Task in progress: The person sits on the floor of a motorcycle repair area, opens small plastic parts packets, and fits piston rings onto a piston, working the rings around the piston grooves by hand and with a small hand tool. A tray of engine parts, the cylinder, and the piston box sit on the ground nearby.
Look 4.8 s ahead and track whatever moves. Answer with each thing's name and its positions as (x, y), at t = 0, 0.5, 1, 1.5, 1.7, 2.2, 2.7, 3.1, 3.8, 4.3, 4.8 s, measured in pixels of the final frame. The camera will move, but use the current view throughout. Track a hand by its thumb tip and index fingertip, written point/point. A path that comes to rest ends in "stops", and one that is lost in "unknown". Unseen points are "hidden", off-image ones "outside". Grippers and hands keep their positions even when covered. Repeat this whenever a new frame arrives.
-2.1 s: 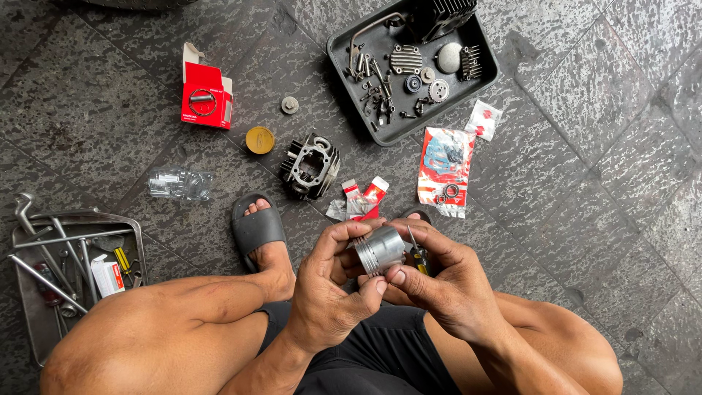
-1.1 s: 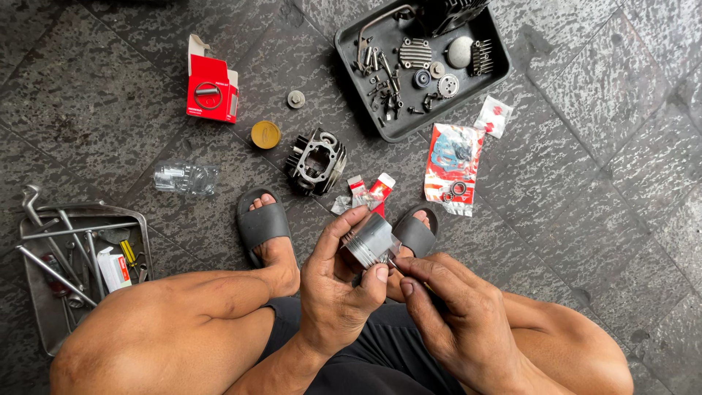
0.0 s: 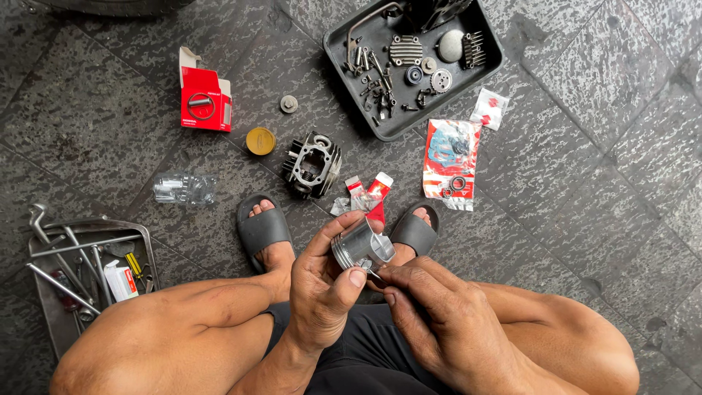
left hand: (360, 269)/(359, 214) (351, 270)/(363, 217) (348, 266)/(357, 215) (351, 265)/(358, 218) (352, 264)/(361, 219) (368, 273)/(361, 220) (373, 278)/(358, 223) (372, 274)/(352, 217) (377, 280)/(352, 218) stops
right hand: (391, 298)/(380, 275) (380, 296)/(393, 280) (372, 292)/(376, 278) (371, 291)/(374, 274) (374, 291)/(373, 272) (386, 303)/(386, 279) (394, 302)/(383, 279) (394, 300)/(383, 276) (391, 296)/(383, 267) stops

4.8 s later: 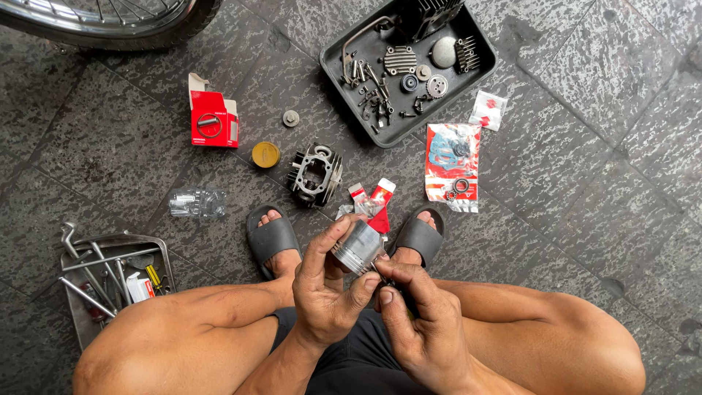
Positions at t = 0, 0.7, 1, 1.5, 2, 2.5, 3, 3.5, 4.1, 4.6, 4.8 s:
silver piston: (358, 247) (361, 249) (363, 249) (367, 247) (366, 256) (372, 266) (374, 259) (363, 259) (365, 263) (365, 262) (354, 259)
small yellow and black screwdriver: (385, 283) (388, 284) (387, 282) (386, 278) (422, 283) (409, 297) (420, 289) (401, 283) (396, 283) (391, 279) (383, 278)
left hand: (373, 277)/(347, 222) (376, 278)/(351, 222) (373, 276)/(354, 223) (370, 272)/(355, 221) (350, 280)/(363, 236) (333, 270)/(379, 248) (366, 281)/(373, 234) (376, 294)/(364, 226) (380, 296)/(361, 227) (380, 287)/(367, 234) (362, 273)/(354, 228)
right hand: (386, 292)/(380, 263) (387, 293)/(390, 277) (385, 292)/(391, 278) (391, 287)/(400, 277) (397, 291)/(395, 255) (385, 303)/(388, 280) (401, 292)/(396, 276) (406, 296)/(397, 256) (398, 294)/(395, 257) (394, 291)/(392, 263) (391, 291)/(388, 261)

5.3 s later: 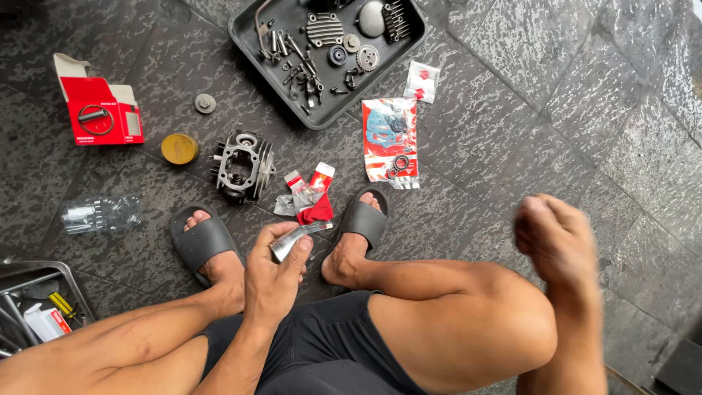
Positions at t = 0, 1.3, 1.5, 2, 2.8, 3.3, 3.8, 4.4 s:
silver piston: (286, 244) (328, 290) (326, 291) (321, 297) (310, 269) (288, 282) outside outside
small yellow and black screwdriver: hidden hidden (446, 183) hidden hidden hidden hidden outside
left hand: (304, 240)/(299, 230) (335, 271)/(328, 264) (331, 278)/(324, 272) (327, 289)/(323, 272) (283, 247)/(309, 245) (273, 258)/(310, 259) outside outside
right hand: (519, 199)/(517, 223) (427, 193)/(441, 203) (414, 195)/(431, 190) (277, 203)/(305, 167) (318, 293)/(292, 246) (279, 286)/(263, 254) outside outside

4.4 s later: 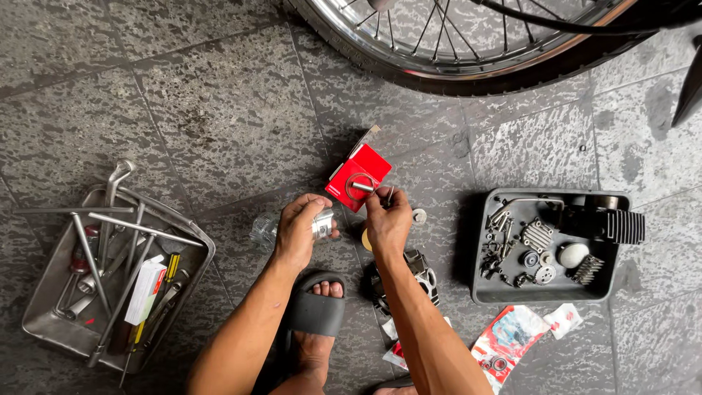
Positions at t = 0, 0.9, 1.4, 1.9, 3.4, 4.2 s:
silver piston: (321, 225) (332, 239) (341, 248) (371, 241) (381, 296) (397, 354)
small yellow and black screwdriver: (388, 199) (385, 229) hidden hidden hidden outside
thin metal piston ring: (360, 187) (356, 227) (369, 249) (383, 273) (398, 293) (417, 346)
left hand: (338, 163)/(349, 172) (368, 201)/(374, 209) (351, 210)/(373, 214) (362, 231)/(378, 203) (392, 324)/(376, 267) (402, 391)/(381, 331)
right hand: (358, 134)/(368, 137) (325, 185)/(334, 156) (373, 203)/(372, 198) (378, 232)/(383, 226) (406, 318)/(412, 309) (422, 378)/(432, 381)

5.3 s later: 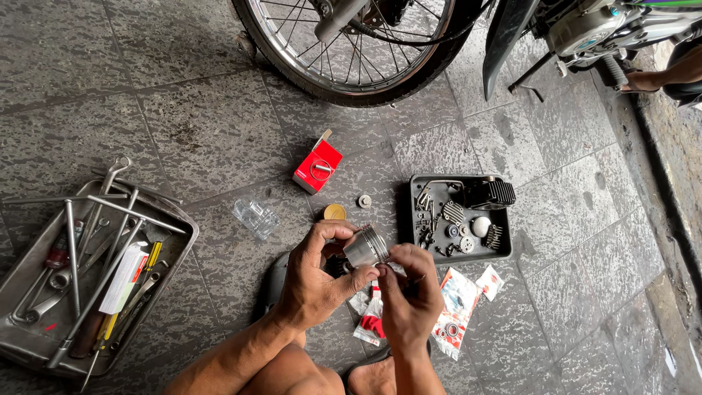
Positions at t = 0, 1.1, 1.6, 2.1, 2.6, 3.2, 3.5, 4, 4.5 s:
silver piston: (365, 248) (378, 293) (379, 306) (384, 306) (388, 304) (389, 300) (390, 299) (388, 300) (350, 257)
thin metal piston ring: (376, 242) (382, 280) (383, 292) (389, 292) (391, 290) (391, 286) (393, 285) (392, 286) (355, 249)
left hand: (374, 275)/(351, 237) (357, 273)/(369, 260) (358, 281)/(361, 277) (364, 285)/(365, 276) (366, 291)/(368, 281) (366, 287)/(370, 276) (367, 287)/(371, 275) (364, 286)/(371, 273) (373, 272)/(350, 229)
right hand: (380, 270)/(392, 255) (379, 305)/(390, 269) (377, 318)/(390, 281) (385, 319)/(395, 279) (389, 320)/(395, 278) (388, 315)/(395, 276) (390, 315)/(395, 277) (384, 313)/(394, 275) (339, 254)/(354, 224)

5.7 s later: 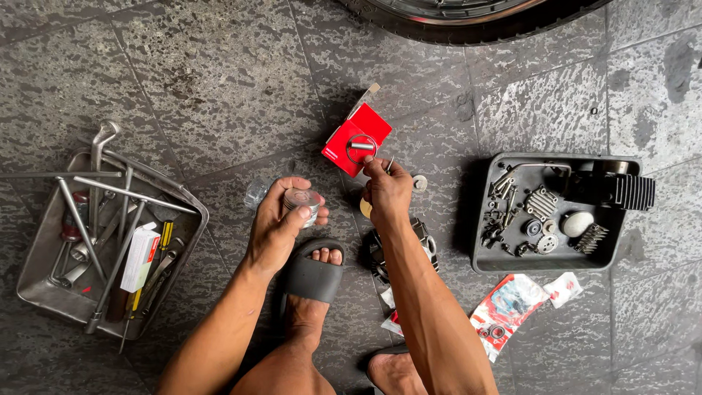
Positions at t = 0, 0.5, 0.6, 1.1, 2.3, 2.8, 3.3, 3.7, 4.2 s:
silver piston: (301, 206) (310, 203) (310, 205) (318, 221) (333, 258) (302, 264) (342, 274) (344, 274) (341, 253)
small yellow and black screwdriver: (389, 166) (390, 163) (390, 163) (382, 184) (401, 244) (398, 246) (411, 252) (400, 260) (423, 264)
pair of thin steel piston rings: (362, 149) (362, 146) (360, 146) (347, 172) (360, 237) (352, 245) (374, 238) (370, 246) (368, 258)
left hand: (337, 170)/(333, 138) (343, 156)/(339, 143) (340, 152)/(339, 144) (339, 163)/(356, 174) (352, 218)/(364, 222) (299, 204)/(335, 220) (363, 228)/(381, 231) (369, 238)/(366, 250) (346, 210)/(374, 218)
right hand: (350, 96)/(352, 113) (349, 91)/(342, 114) (347, 89)/(341, 112) (327, 118)/(318, 135) (351, 183)/(343, 192) (348, 191)/(336, 204) (386, 185)/(365, 190) (352, 213)/(348, 195) (381, 209)/(378, 196)

